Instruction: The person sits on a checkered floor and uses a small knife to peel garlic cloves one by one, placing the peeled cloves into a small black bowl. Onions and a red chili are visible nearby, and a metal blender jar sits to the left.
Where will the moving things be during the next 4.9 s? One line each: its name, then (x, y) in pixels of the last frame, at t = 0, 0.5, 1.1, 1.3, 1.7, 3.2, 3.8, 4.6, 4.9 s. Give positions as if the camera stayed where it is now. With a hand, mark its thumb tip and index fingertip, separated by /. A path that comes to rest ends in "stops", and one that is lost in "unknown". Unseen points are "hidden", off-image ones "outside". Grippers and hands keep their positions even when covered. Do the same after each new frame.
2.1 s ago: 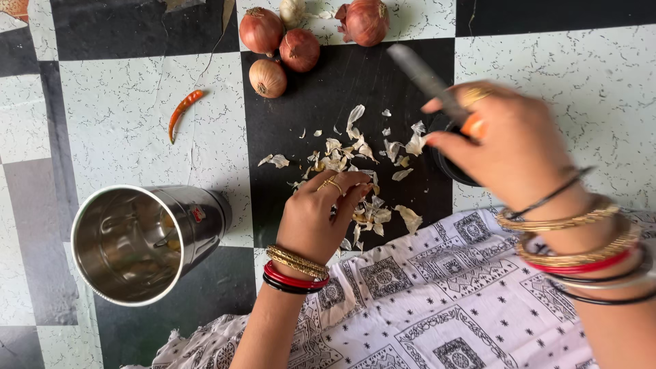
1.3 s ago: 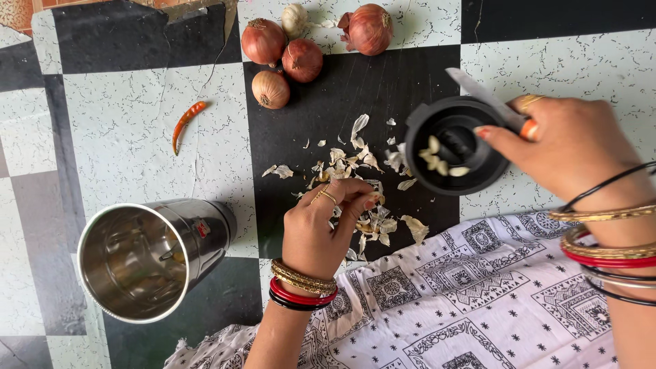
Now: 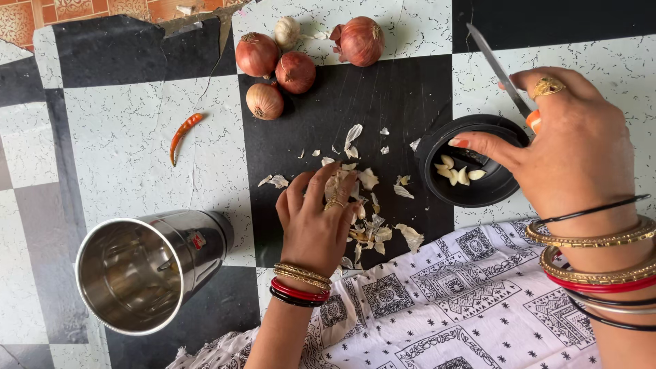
small knife with orange handle: (526, 112) (446, 151) (401, 181) (400, 181) (400, 186) (374, 178) (370, 183) (364, 192) (353, 200)
garlic clove: hidden hidden hidden hidden hidden (357, 189) (351, 196) (351, 201) (344, 194)
left hand: (356, 205)/(352, 175) (365, 223)/(362, 207) (361, 228)/(348, 208) (357, 225)/(350, 207) (356, 218)/(351, 210) (353, 197)/(351, 183) (325, 205)/(344, 187) (332, 202)/(345, 193) (335, 200)/(341, 197)
right hand: (457, 143)/(522, 93) (405, 169)/(414, 143) (374, 201)/(387, 177) (371, 202)/(385, 179) (370, 206)/(389, 182) (377, 179)/(369, 177) (359, 198)/(375, 197) (357, 204)/(380, 209) (350, 215)/(365, 209)

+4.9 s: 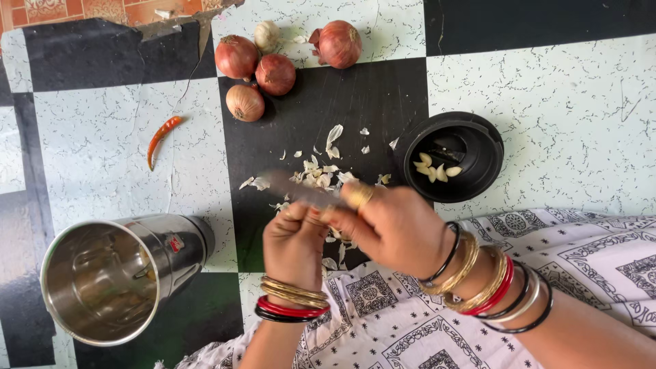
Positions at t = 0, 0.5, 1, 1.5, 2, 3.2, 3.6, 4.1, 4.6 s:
small knife with orange handle: (333, 202) (358, 164) (358, 169) (358, 183) (355, 178) (349, 236) (348, 236) (356, 224) (358, 192)
garlic clove: (325, 196) (314, 186) (335, 189) (336, 194) (314, 193) (333, 251) (333, 250) (335, 235) (295, 197)
left hand: (317, 202)/(322, 199) (311, 191)/(311, 181) (326, 200)/(322, 180) (335, 203)/(332, 183) (313, 200)/(313, 191) (328, 239)/(330, 250) (325, 237)/(328, 245) (335, 231)/(328, 228) (290, 198)/(298, 191)
right hand: (329, 218)/(345, 212) (350, 187)/(351, 166) (343, 186)/(347, 175) (354, 189)/(349, 197) (343, 195)/(353, 201) (344, 260)/(359, 247) (342, 257)/(354, 245) (340, 241)/(357, 217) (342, 204)/(363, 207)

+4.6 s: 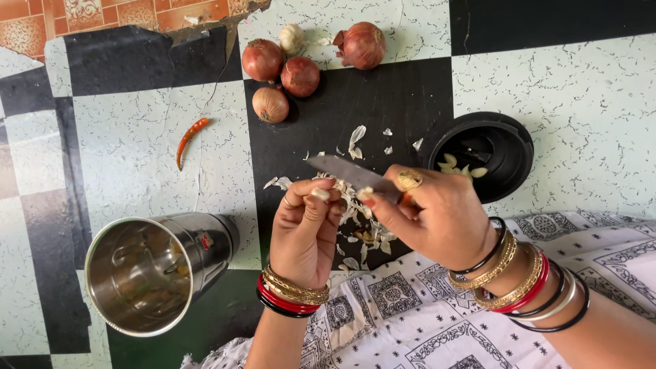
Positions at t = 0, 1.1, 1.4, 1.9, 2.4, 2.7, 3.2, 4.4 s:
small knife with orange handle: (383, 189) (383, 211) (385, 216) (387, 216) (389, 213) (388, 213) (389, 211) (395, 199)
garlic clove: (321, 194) (357, 223) (359, 232) (361, 235) (366, 228) (363, 230) (366, 224) (363, 209)
left hand: (316, 195)/(324, 188) (355, 218)/(352, 216) (360, 225)/(353, 227) (362, 229)/(356, 230) (362, 228)/(358, 227) (361, 226)/(353, 226) (357, 219)/(352, 211) (358, 208)/(358, 203)
right hand: (368, 201)/(389, 204) (364, 230)/(388, 217) (365, 237)/(391, 216) (369, 239)/(394, 212) (367, 239)/(398, 209) (369, 237)/(394, 211) (375, 226)/(398, 211) (372, 209)/(410, 212)

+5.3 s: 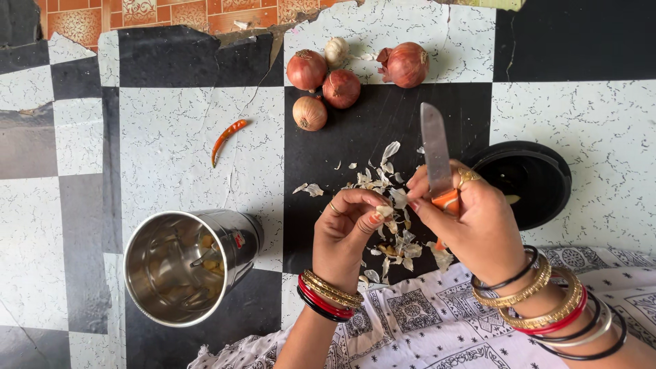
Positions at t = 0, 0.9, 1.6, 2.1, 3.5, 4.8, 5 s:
small knife with orange handle: (442, 184) (421, 219) (440, 215) (427, 228) (505, 242) (472, 255) (466, 260)
garlic clove: (383, 212) (392, 222) (394, 225) (393, 231) (388, 240) (431, 256) (433, 259)
left hand: (381, 212)/(377, 203) (386, 215)/(387, 212) (388, 220)/(396, 212) (396, 224)/(401, 224) (379, 243)/(391, 225) (427, 258)/(406, 235) (431, 266)/(412, 235)
right hand: (415, 205)/(417, 198) (404, 216)/(407, 212) (402, 220)/(407, 203) (419, 210)/(418, 218) (472, 251)/(465, 241) (439, 261)/(440, 256) (443, 259)/(442, 258)

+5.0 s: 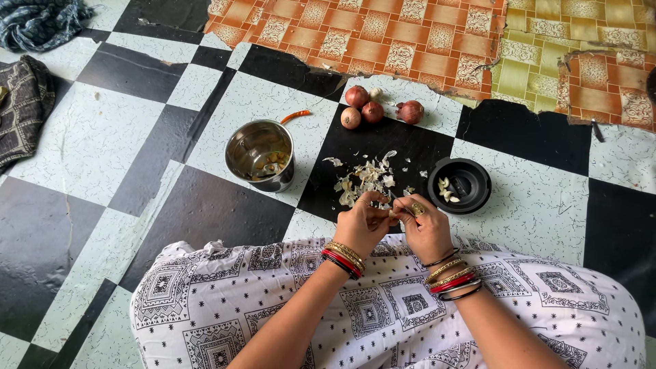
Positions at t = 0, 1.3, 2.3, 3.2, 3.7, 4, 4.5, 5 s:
small knife with orange handle: (408, 210) (417, 205) (418, 204) (426, 199) (415, 205) (417, 206) (417, 203) (421, 199)
left hand: (388, 221)/(384, 200) (382, 207)/(384, 197) (388, 211)/(388, 203) (383, 207)/(382, 197) stops
right hand: (397, 209)/(398, 206) (397, 203)/(396, 197) (396, 208)/(398, 204) (401, 200)/(403, 191) (394, 207)/(393, 200) (394, 209)/(394, 203) (394, 211)/(397, 208) (397, 206)/(398, 203)

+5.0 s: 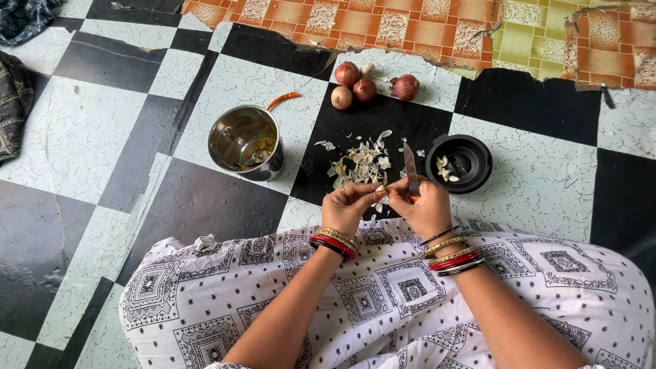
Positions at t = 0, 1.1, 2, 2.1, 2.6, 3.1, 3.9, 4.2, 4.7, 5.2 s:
small knife with orange handle: (413, 184) (408, 187) (406, 191) (405, 191) (413, 188) (409, 193) (405, 197) (407, 197) (402, 196) (415, 182)
garlic clove: (381, 190) (375, 184) (375, 189) (377, 190) (376, 186) (376, 185) (379, 188) (382, 187) (384, 187) (389, 176)
left hand: (376, 194)/(376, 188) (362, 182)/(363, 182) (370, 187)/(369, 189) (371, 189)/(370, 190) (370, 187)/(370, 183) (371, 187)/(372, 182) (372, 188)/(375, 183) (375, 187)/(381, 183) (379, 189)/(381, 187) (371, 187)/(379, 178)
right hand: (389, 194)/(391, 191) (385, 184)/(386, 177) (384, 192)/(383, 186) (385, 193)/(385, 187) (389, 183)/(388, 176) (387, 185)/(386, 178) (385, 190)/(390, 185) (388, 188)/(393, 186) (387, 191)/(390, 186) (398, 179)/(401, 176)

